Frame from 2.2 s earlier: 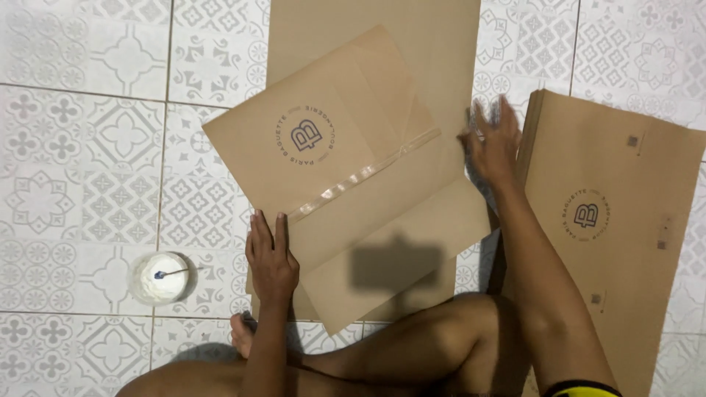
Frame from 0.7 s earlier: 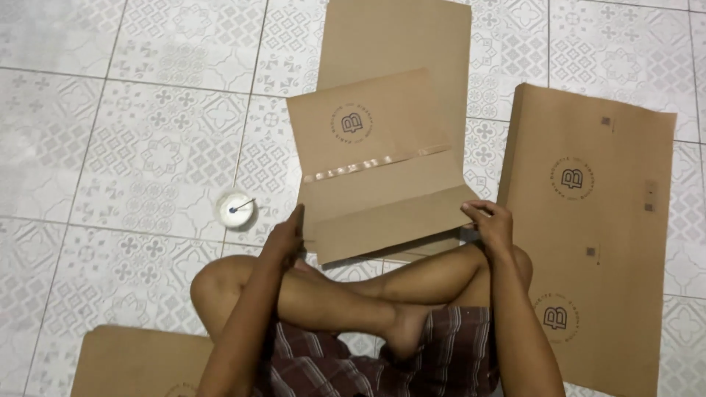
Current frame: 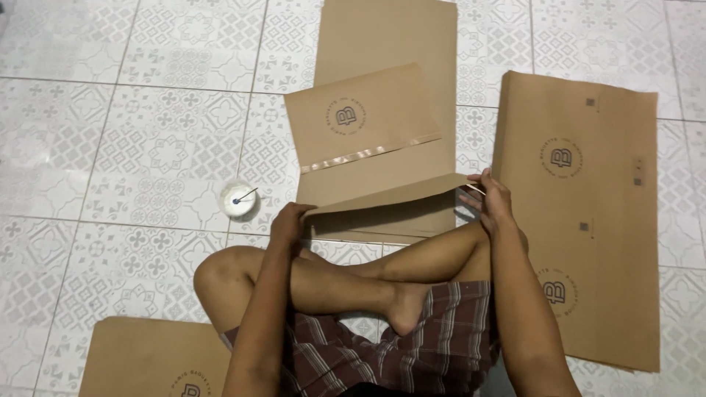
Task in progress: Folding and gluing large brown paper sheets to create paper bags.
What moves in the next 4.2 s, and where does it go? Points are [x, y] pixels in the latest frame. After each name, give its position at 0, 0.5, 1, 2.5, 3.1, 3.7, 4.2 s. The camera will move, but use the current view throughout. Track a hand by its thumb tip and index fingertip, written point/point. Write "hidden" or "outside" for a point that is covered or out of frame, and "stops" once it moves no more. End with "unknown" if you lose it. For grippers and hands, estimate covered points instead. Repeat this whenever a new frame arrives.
folded brown paper bag with logo: [373, 149] [369, 144] [375, 149] [383, 166] stops
left hand: [305, 216]/[317, 207] [298, 206]/[307, 205] [306, 208]/[307, 212] [317, 194]/[308, 184] [315, 195]/[309, 188] stops
right hand: [487, 167]/[471, 177] [471, 179]/[472, 174] [449, 193]/[452, 187] [452, 186]/[464, 177] stops

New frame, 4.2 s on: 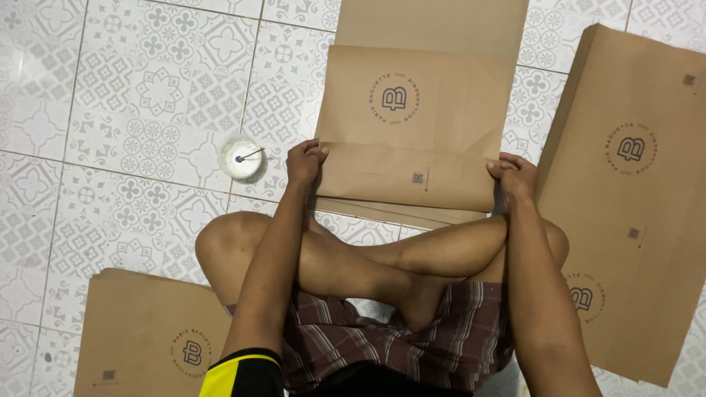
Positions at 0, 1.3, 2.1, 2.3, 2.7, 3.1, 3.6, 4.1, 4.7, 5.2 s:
left hand: [326, 152]/[321, 143] [324, 148]/[317, 141] [325, 149]/[320, 146] [325, 149]/[320, 146] [325, 149]/[319, 147] [326, 146]/[319, 142] [328, 150]/[315, 137] [323, 149]/[319, 141] [378, 166]/[379, 147] [374, 166]/[378, 147]

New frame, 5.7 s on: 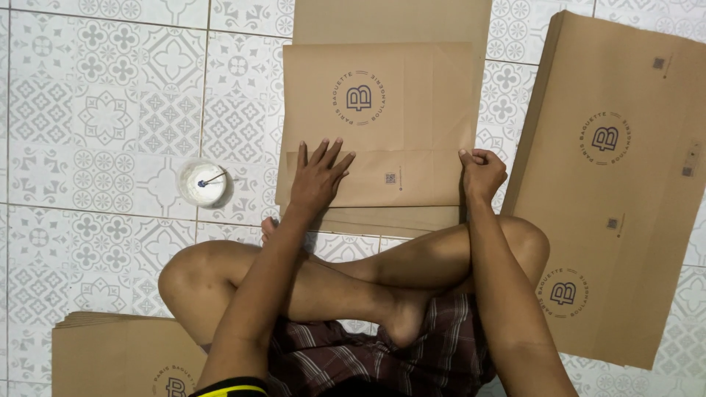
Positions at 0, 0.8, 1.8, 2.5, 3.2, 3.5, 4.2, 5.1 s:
left hand: [350, 171]/[355, 154] [350, 172]/[355, 153] [333, 175]/[332, 150] [349, 180]/[350, 157] [349, 176]/[350, 152] [361, 174]/[358, 149] [365, 182]/[354, 151] [332, 174]/[325, 148]
right hand: [464, 154]/[472, 154] [447, 154]/[470, 138] [388, 185]/[394, 155] [389, 182]/[396, 153] [404, 173]/[426, 144] stops

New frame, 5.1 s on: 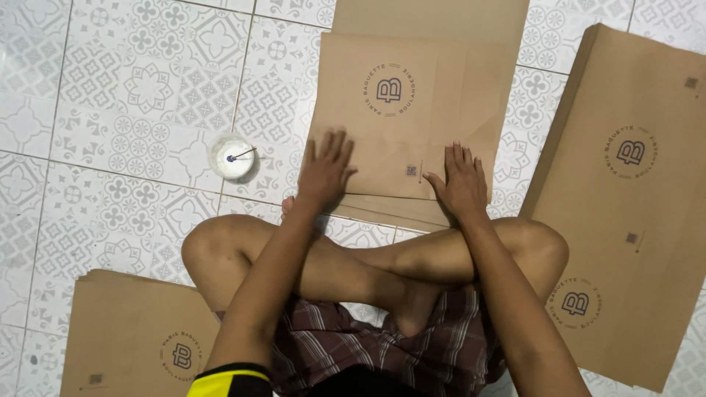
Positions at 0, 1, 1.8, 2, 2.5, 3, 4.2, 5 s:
left hand: [355, 166]/[350, 139] [311, 152]/[301, 140] [310, 149]/[305, 141] [310, 147]/[307, 143] [312, 145]/[305, 144] [313, 145]/[306, 142] [314, 147]/[308, 146] [314, 147]/[311, 149]
right hand: [424, 173]/[450, 147] [482, 163]/[492, 160] [485, 161]/[492, 158] [482, 160]/[491, 159] [486, 160]/[491, 160] [480, 157]/[491, 155] [488, 158]/[488, 156] [488, 156]/[485, 159]

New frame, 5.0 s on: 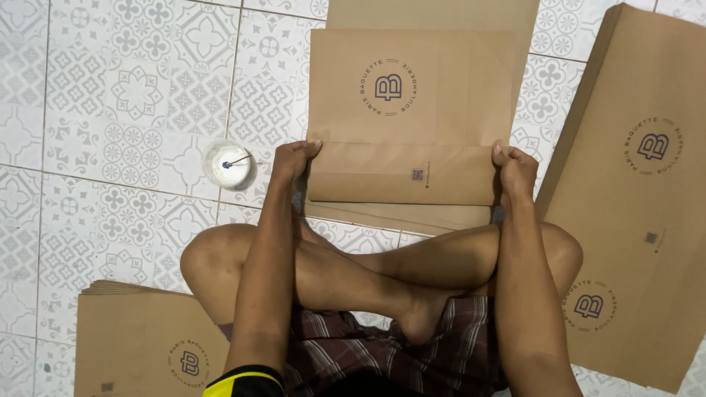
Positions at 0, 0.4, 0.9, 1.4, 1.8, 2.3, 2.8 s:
left hand: [318, 146]/[316, 148] [319, 146]/[315, 147] [316, 145]/[313, 147] [318, 146]/[313, 148] [322, 141]/[322, 130] [320, 141]/[319, 134] [327, 142]/[329, 130]
right hand: [500, 149]/[496, 153] [500, 150]/[497, 152] [502, 153]/[504, 153] [500, 151]/[503, 151] [495, 149]/[509, 147] [512, 148]/[522, 150] [492, 143]/[517, 129]

